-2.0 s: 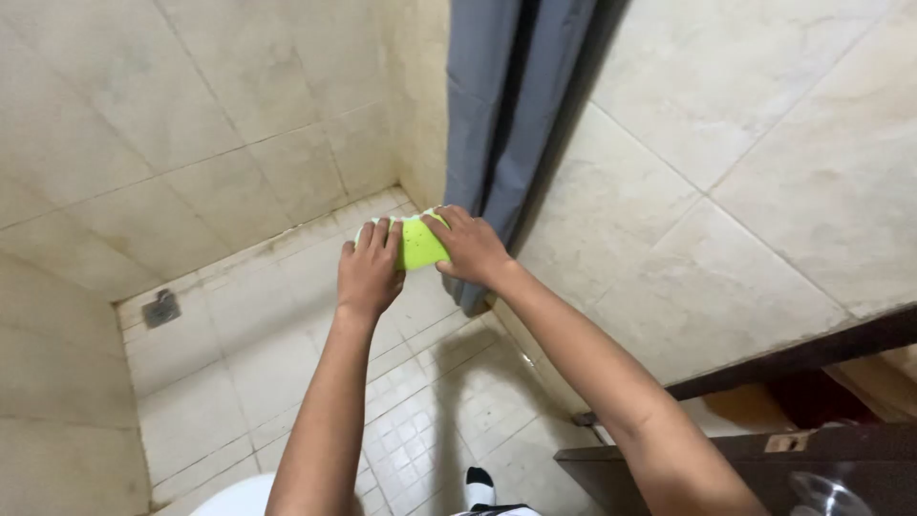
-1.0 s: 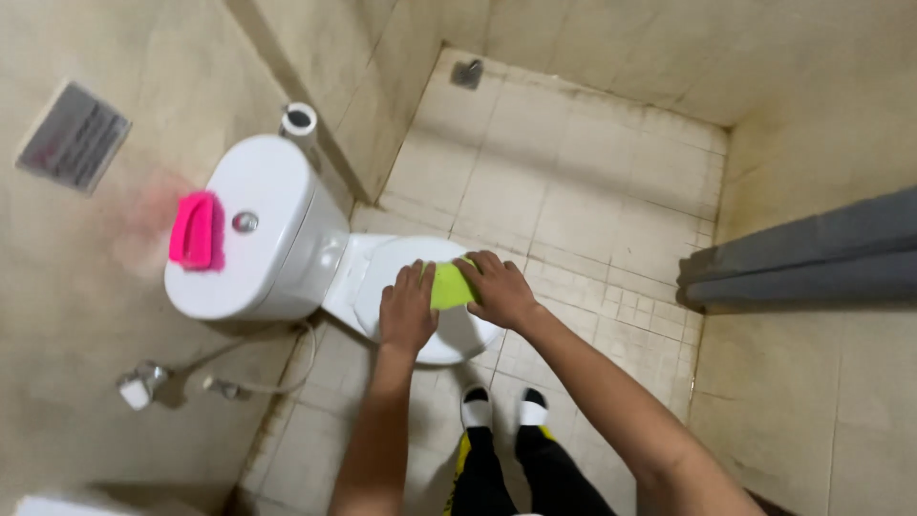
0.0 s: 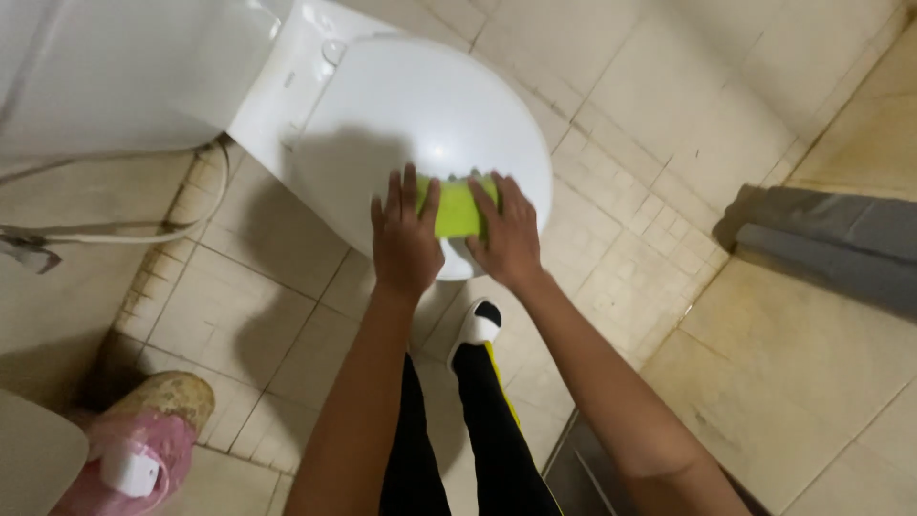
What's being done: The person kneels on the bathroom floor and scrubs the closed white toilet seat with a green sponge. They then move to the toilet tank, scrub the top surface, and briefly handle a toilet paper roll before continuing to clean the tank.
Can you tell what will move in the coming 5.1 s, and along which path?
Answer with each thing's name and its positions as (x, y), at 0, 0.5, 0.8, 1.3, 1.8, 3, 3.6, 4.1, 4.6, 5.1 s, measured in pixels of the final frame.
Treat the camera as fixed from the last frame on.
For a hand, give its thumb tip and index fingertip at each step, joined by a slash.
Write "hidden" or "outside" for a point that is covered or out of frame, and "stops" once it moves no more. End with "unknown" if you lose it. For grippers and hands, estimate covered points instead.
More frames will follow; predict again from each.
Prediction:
green sponge: (456, 208) (464, 195) (463, 187) (464, 187) (463, 185) (447, 212) (443, 207) (445, 199) (482, 164) (471, 202)
left hand: (428, 228)/(433, 178) (464, 191)/(458, 142) (464, 188)/(459, 138) (466, 187)/(460, 141) (462, 187)/(457, 139) (446, 208)/(437, 171) (413, 198)/(388, 146) (405, 195)/(386, 153) (403, 199)/(385, 155) (380, 180)/(380, 155)
right hand: (469, 242)/(472, 179) (458, 212)/(483, 166) (460, 203)/(481, 164) (464, 198)/(482, 164) (460, 197)/(479, 162) (435, 229)/(464, 195) (449, 227)/(477, 193) (430, 218)/(440, 173) (451, 178)/(483, 140) (440, 218)/(469, 178)

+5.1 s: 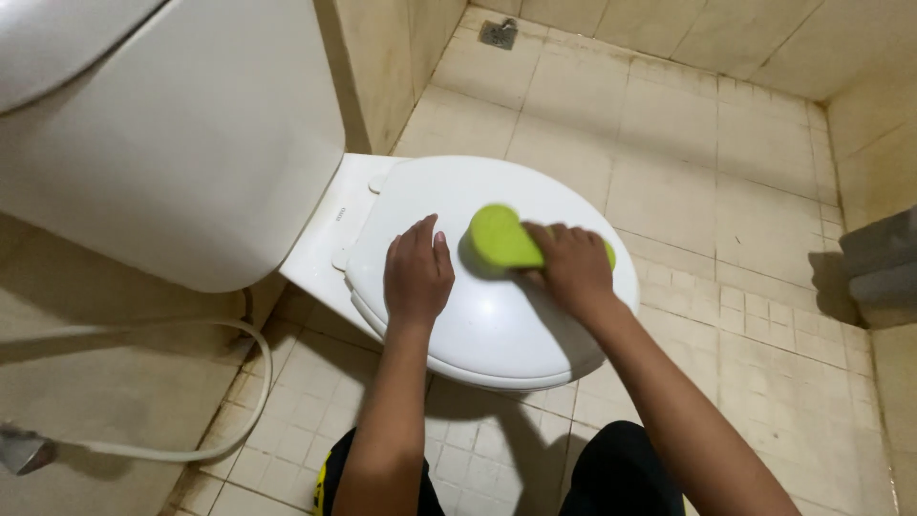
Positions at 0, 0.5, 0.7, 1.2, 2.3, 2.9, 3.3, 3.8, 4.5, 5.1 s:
green sponge: (539, 245) (536, 284) (542, 230) (552, 318) (531, 304) (565, 255) (568, 289) (545, 192) (450, 182) (465, 191)
right hand: (511, 275)/(528, 222) (518, 313)/(521, 259) (516, 255)/(532, 209) (535, 348)/(534, 295) (515, 338)/(519, 282) (537, 281)/(556, 235) (541, 323)/(548, 270) (515, 217)/(535, 173) (437, 213)/(442, 164) (454, 223)/(451, 177)

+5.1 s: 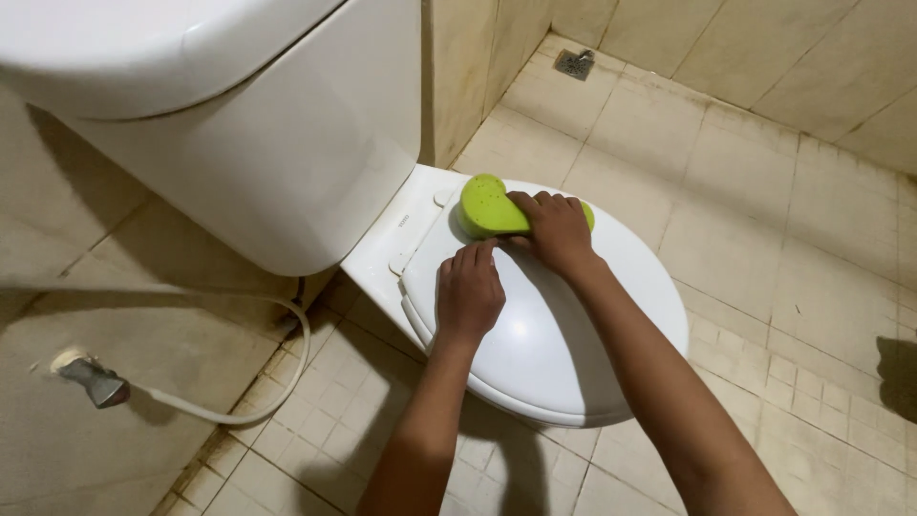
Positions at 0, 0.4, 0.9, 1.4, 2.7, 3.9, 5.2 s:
green sponge: (524, 212) (576, 259) (587, 358) (610, 287) (589, 342) (568, 328) (506, 326)
left hand: (491, 263)/(492, 240) (488, 266)/(490, 246) (484, 265)/(486, 248) (484, 266)/(489, 251) (484, 267)/(489, 253) (493, 263)/(489, 249) (501, 343)/(495, 299)
right hand: (508, 241)/(512, 196) (549, 285)/(568, 239) (568, 382)/(569, 330) (576, 307)/(605, 266) (563, 371)/(576, 320) (542, 358)/(556, 305) (541, 366)/(554, 302)

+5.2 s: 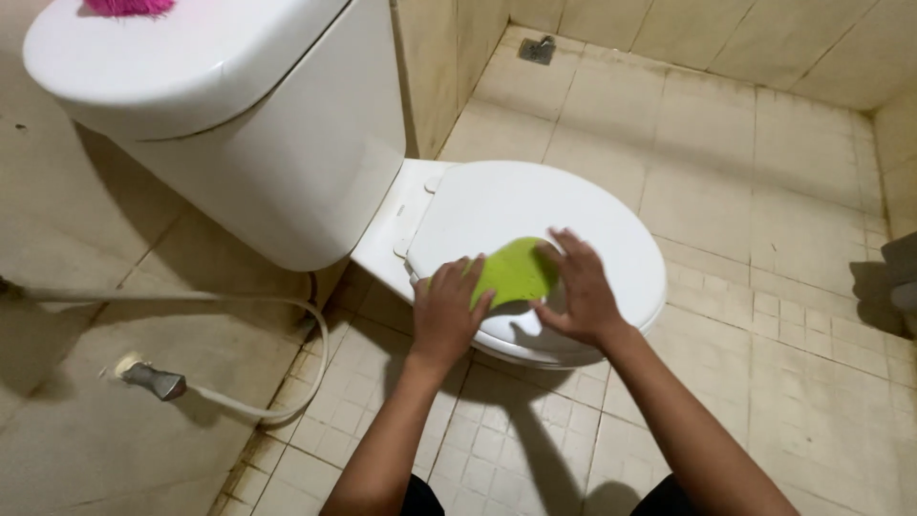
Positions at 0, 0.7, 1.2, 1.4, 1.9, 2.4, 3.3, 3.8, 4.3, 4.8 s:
green sponge: (494, 278) (460, 262) (445, 201) (458, 221) (469, 217) (482, 220) (460, 198) (480, 238) (485, 218) (485, 207)
left hand: (492, 294)/(481, 255) (473, 283)/(456, 231) (460, 207)/(439, 170) (474, 240)/(456, 196) (480, 234)/(468, 190) (499, 240)/(480, 197) (473, 210)/(452, 172) (495, 259)/(476, 214) (503, 236)/(479, 196) (505, 222)/(485, 180)
right hand: (531, 310)/(534, 250) (536, 296)/(543, 249) (533, 298)/(541, 251) (533, 295)/(542, 248) (532, 296)/(541, 248) (534, 296)/(542, 249) stops

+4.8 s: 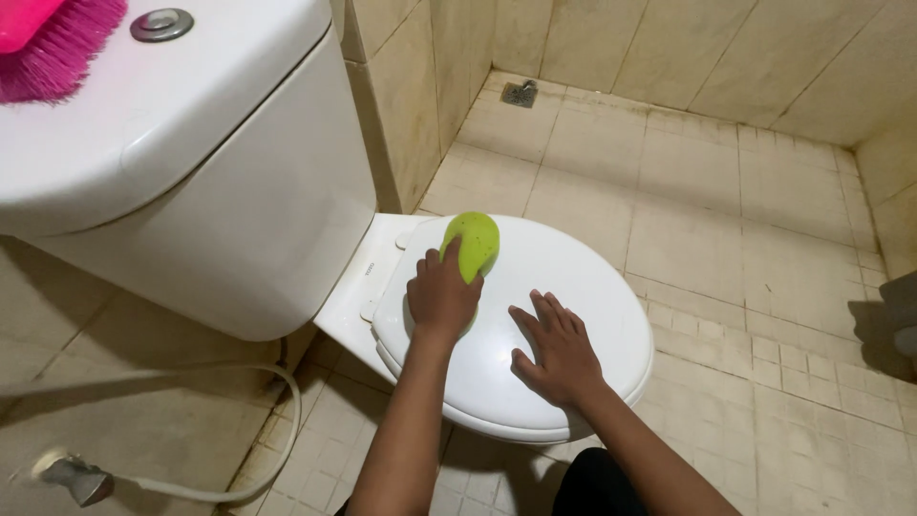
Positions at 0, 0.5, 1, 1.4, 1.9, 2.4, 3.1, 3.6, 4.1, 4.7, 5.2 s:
green sponge: (458, 267) (472, 314) (478, 322) (463, 282) (453, 275) (454, 278) (457, 277) (465, 321) (468, 302) (454, 287) (454, 316)
left hand: (480, 282)/(457, 238) (494, 332)/(469, 283) (501, 342)/(475, 291) (485, 296)/(457, 254) (475, 287)/(448, 248) (476, 291)/(449, 250) (476, 289)/(452, 247) (487, 338)/(463, 294) (488, 318)/(462, 279) (475, 303)/(451, 260) (475, 338)/(449, 293)

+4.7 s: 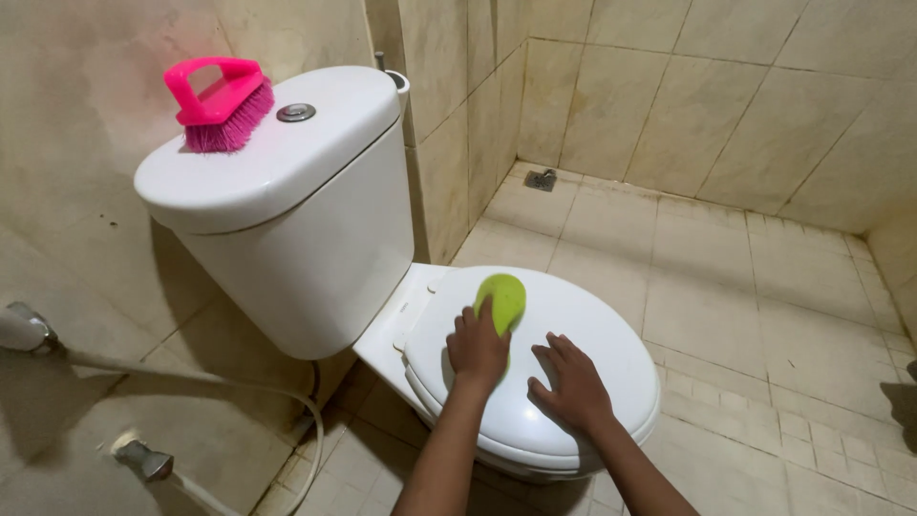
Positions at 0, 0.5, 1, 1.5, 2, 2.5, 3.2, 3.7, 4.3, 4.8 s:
green sponge: (490, 321) (489, 345) (437, 315) (446, 342) (470, 382) (445, 335) (457, 329) (520, 326) (523, 334) (521, 334)
left hand: (508, 336)/(488, 298) (507, 367)/(486, 325) (453, 325)/(429, 292) (464, 361)/(439, 319) (492, 406)/(465, 359) (464, 349)/(438, 313) (475, 345)/(451, 307) (536, 342)/(519, 301) (527, 354)/(508, 325) (523, 351)/(502, 328)
right hand: (532, 384)/(536, 348) (532, 382)/(538, 348) (534, 385)/(539, 351) (535, 386)/(540, 352) (537, 387)/(542, 352) (536, 388)/(542, 352) (543, 381)/(544, 351) (544, 378)/(555, 332) stops

